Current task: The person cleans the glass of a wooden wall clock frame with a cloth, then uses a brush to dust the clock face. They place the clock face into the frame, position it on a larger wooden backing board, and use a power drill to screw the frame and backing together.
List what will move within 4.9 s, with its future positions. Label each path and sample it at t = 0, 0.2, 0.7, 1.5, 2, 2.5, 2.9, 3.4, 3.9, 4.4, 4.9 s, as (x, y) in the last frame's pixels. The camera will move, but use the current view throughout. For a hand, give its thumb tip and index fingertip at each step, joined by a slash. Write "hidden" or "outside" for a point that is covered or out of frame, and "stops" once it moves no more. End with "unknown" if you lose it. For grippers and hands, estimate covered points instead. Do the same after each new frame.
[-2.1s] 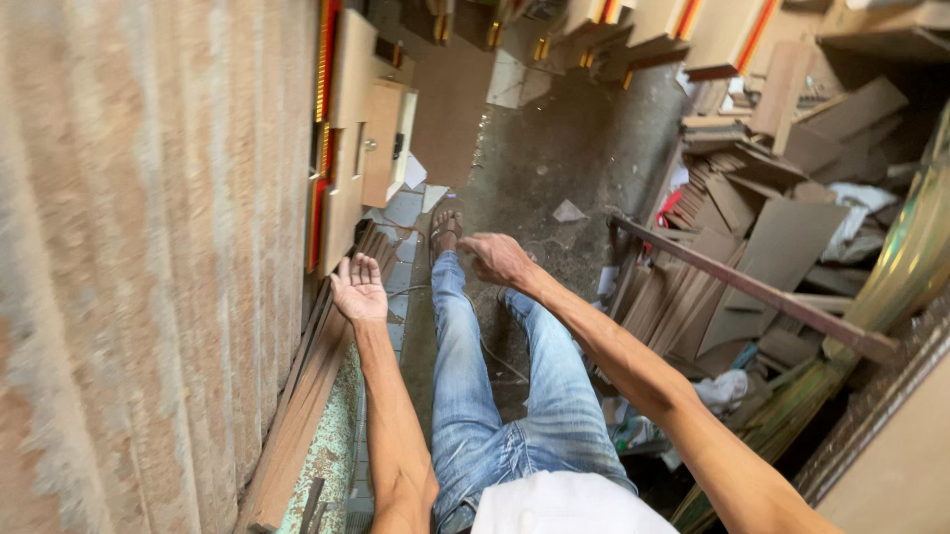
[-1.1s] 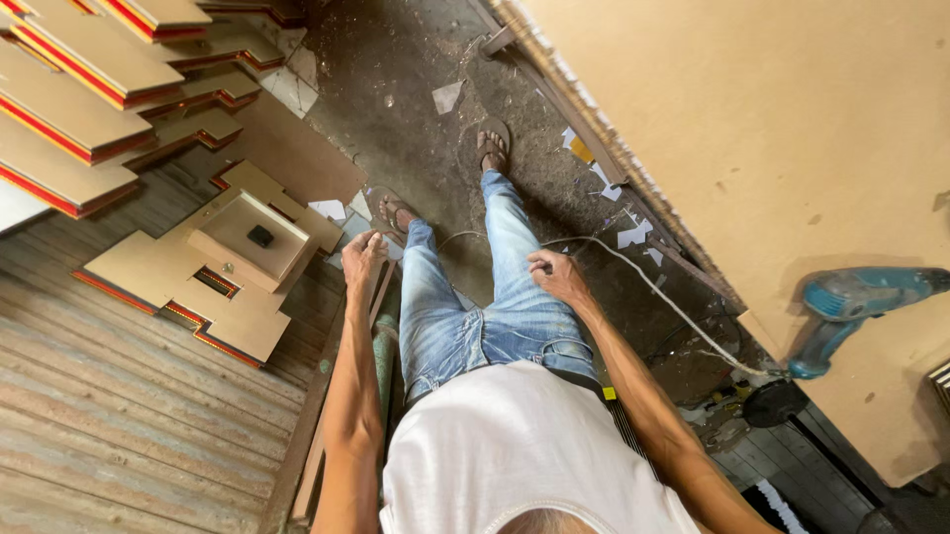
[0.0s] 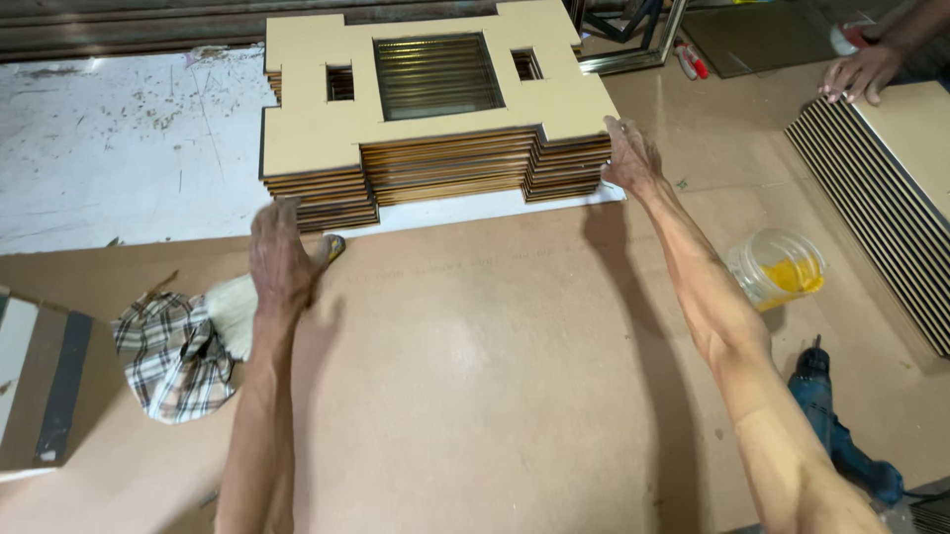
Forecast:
red and gold clock frame with beige backing: (436, 77) (437, 77) (461, 137) (524, 338) (502, 408) (496, 413) stops
plaid cloth: (172, 356) (172, 356) (172, 356) (172, 356) (172, 356) (174, 350) (528, 443) (545, 396) (452, 408) (485, 404) (513, 392)
left hand: (333, 234)/(295, 195) (337, 198)/(264, 123) (306, 234)/(280, 191) (226, 401)/(221, 365) outside/(338, 502) (169, 370)/(155, 371) (568, 493)/(564, 467) (426, 441)/(399, 404) (425, 444)/(405, 413) (429, 444)/(405, 413) (432, 441)/(406, 408)
right hand: (602, 158)/(601, 109) (599, 154)/(597, 89) (644, 197)/(638, 157) (804, 269)/(778, 257) (709, 485)/(683, 430) (688, 526)/(672, 474) (537, 432)/(527, 392) (486, 437)/(498, 367) (391, 461)/(410, 383) (441, 444)/(450, 376) (454, 457)/(456, 376)

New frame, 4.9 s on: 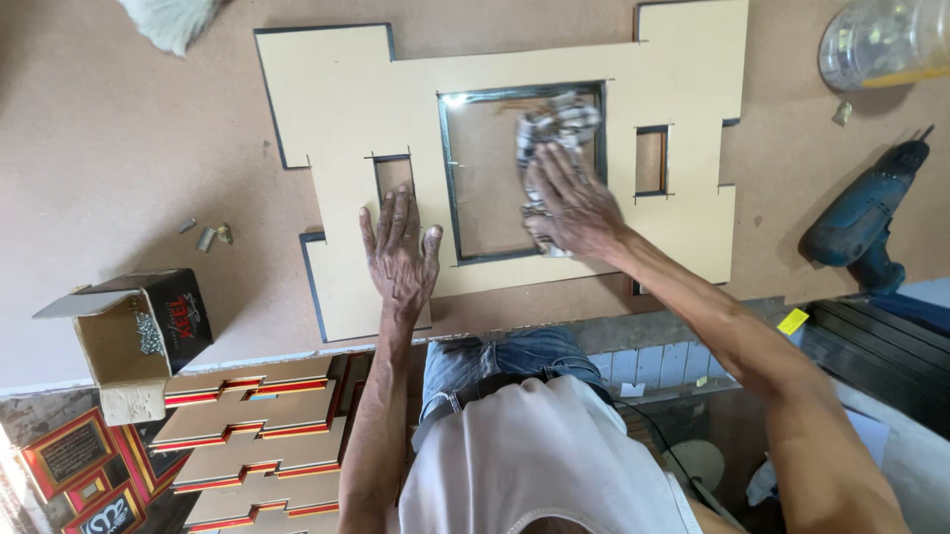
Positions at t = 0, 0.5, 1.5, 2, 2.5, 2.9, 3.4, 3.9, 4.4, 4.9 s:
plaid cloth: (555, 151) (507, 195) (588, 178) (572, 171) (472, 168) (542, 267) (476, 218) (502, 178) (573, 177) (472, 247)
left hand: (450, 198)/(415, 153) (450, 200)/(412, 154) (469, 221)/(416, 168) (470, 227)/(414, 168) (483, 220)/(415, 157) (453, 216)/(410, 168) (449, 228)/(408, 180) (456, 240)/(414, 187) (448, 239)/(409, 194) (453, 231)/(402, 179)
right hand: (474, 217)/(485, 121) (419, 232)/(462, 147) (504, 173)/(568, 83) (502, 178)/(563, 79) (390, 206)/(402, 71) (485, 280)/(512, 217) (423, 236)/(463, 153) (436, 187)/(476, 85) (513, 198)/(526, 94) (442, 285)/(424, 204)

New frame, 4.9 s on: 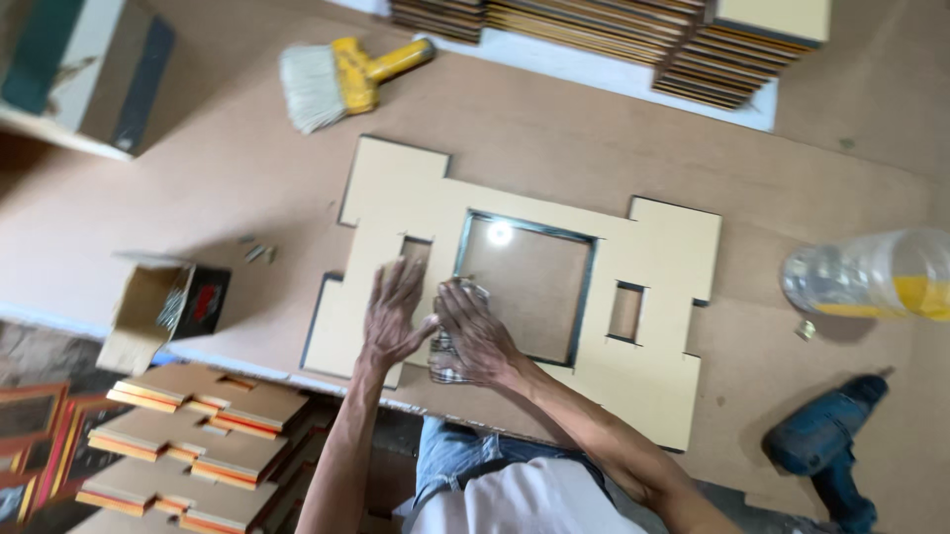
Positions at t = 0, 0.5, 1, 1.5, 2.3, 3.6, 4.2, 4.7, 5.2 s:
plaid cloth: (457, 334) (408, 201) (273, 139) stops
yellow brush with white bristles: (350, 77) (350, 77) (350, 77) (350, 77) (350, 77) (581, 275) outside outside (547, 517)
black clock face in square wooden box: hidden hidden outside outside (271, 228) (220, 362) outside outside outside
left hand: (448, 318)/(424, 266) (429, 279)/(396, 240) (353, 332)/(342, 313) (262, 308)/(253, 290) (237, 328)/(236, 301) (312, 459)/(260, 442) outside outside outside
right hand: (421, 361)/(432, 287) (397, 182)/(385, 159) outside outside (403, 241)/(375, 149) (600, 191)/(564, 209) (498, 491)/outside outside (568, 468)/(526, 419)

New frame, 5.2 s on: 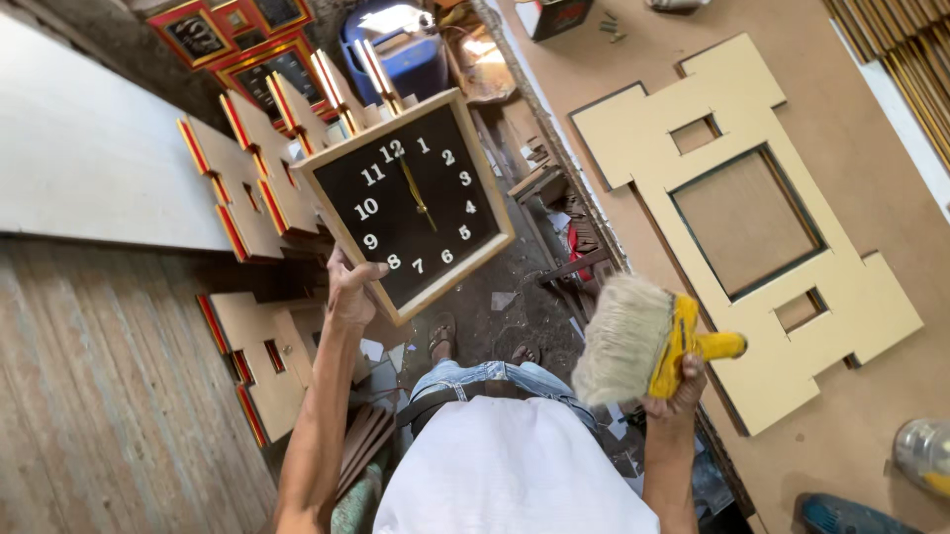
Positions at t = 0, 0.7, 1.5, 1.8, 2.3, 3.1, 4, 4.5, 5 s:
yellow brush with white bristles: (668, 346) (609, 280) (570, 327) (534, 301) (521, 336) (886, 225) (730, 292) (802, 26) outside
black clock face in square wooden box: (413, 205) (477, 223) (504, 181) (505, 158) (474, 191) (454, 153) outside (541, 51) (679, 147)
left hand: (384, 271)/(370, 234) (431, 298)/(422, 256) (460, 279)/(446, 222) (458, 283)/(444, 217) (439, 288)/(401, 241) (418, 182)/(413, 167) (472, 15)/(494, 14) (478, 69)/(504, 68) (601, 122)/(620, 139)
right hand: (676, 353)/(662, 303) (597, 297)/(604, 234) (572, 334)/(593, 273) (552, 325)/(561, 268) (546, 366)/(538, 304) (833, 229)/(864, 198) (724, 307)/(737, 295) (814, 34)/(807, 27) (766, 225)/(744, 197)

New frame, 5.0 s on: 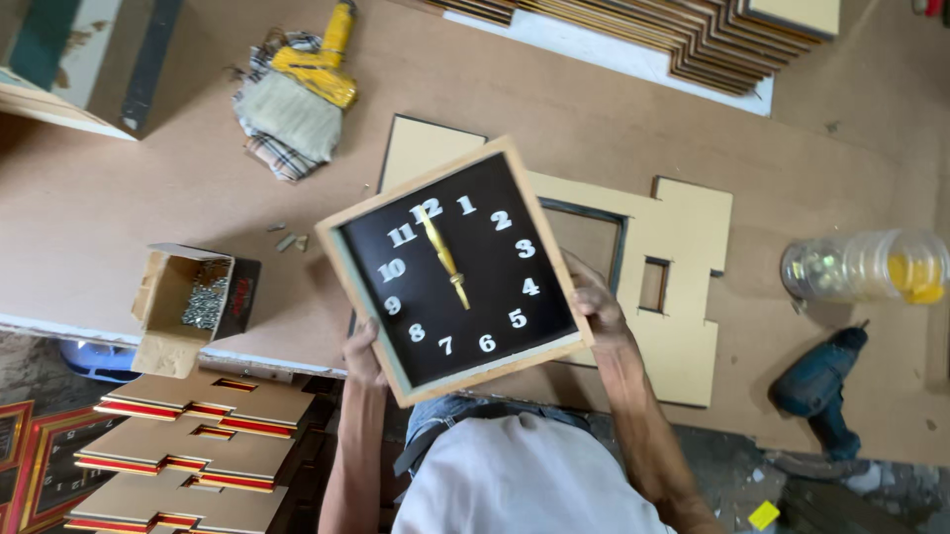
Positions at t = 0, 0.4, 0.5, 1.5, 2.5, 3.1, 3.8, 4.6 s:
black clock face in square wooden box: (454, 274) (690, 304) (717, 303) (691, 278) (564, 255) stops
left hand: (376, 318)/(405, 304) (489, 356)/(488, 255) (466, 367)/(476, 262) (476, 370)/(477, 270) (502, 362)/(481, 245) (523, 274)/(511, 202) (505, 281)/(509, 206) (504, 280)/(508, 206)
right hand: (579, 299)/(538, 250) (763, 414)/(771, 336) (756, 402)/(778, 331) (698, 349)/(733, 290) (474, 248)/(493, 234) (606, 282)/(628, 234) (613, 284)/(631, 231) (613, 287)/(633, 234)

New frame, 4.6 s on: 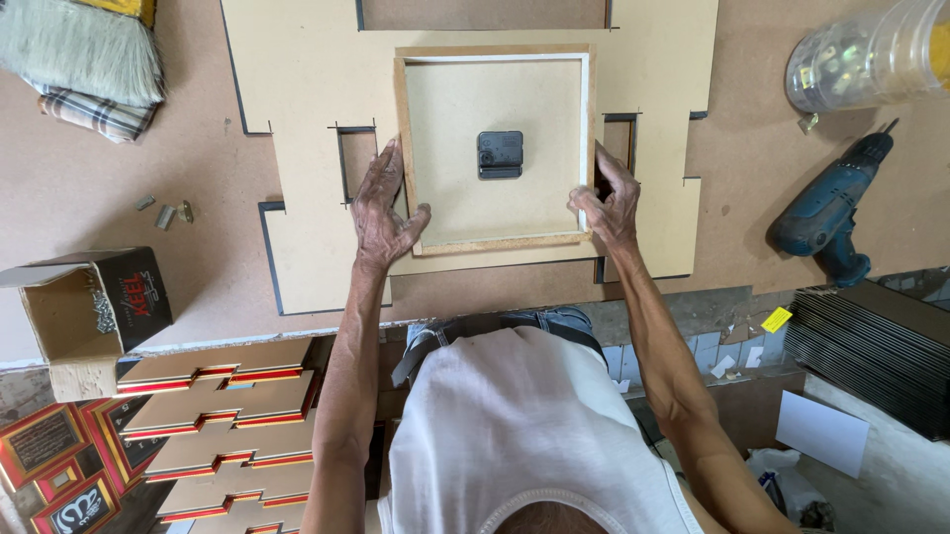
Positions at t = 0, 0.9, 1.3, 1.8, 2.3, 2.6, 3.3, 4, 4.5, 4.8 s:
red and gold clock frame with beige backing: (493, 160) (493, 160) (493, 160) (493, 160) (493, 160) (502, 167) (582, 129) (541, 143) (551, 147) (605, 138)
black clock face in square wooden box: (497, 151) (495, 153) (496, 152) (498, 153) (497, 155) (507, 164) (575, 119) (539, 134) (549, 138) (590, 129)
left hand: (435, 192)/(408, 97) (431, 194)/(406, 96) (431, 193)/(407, 101) (432, 192)/(408, 104) (442, 153)/(371, 125) (424, 154)/(395, 126) (313, 87)/(289, 57) (290, 108)/(294, 100) (277, 97)/(291, 92) (251, 296)/(268, 290)
right hand: (564, 169)/(579, 91) (560, 167)/(576, 85) (563, 169)/(576, 88) (562, 171)/(578, 92) (567, 159)/(583, 142) (604, 170)/(607, 134) (782, 156)/(857, 93) (783, 180)/(850, 121) (801, 176)/(866, 112) (830, 141)/(897, 66)

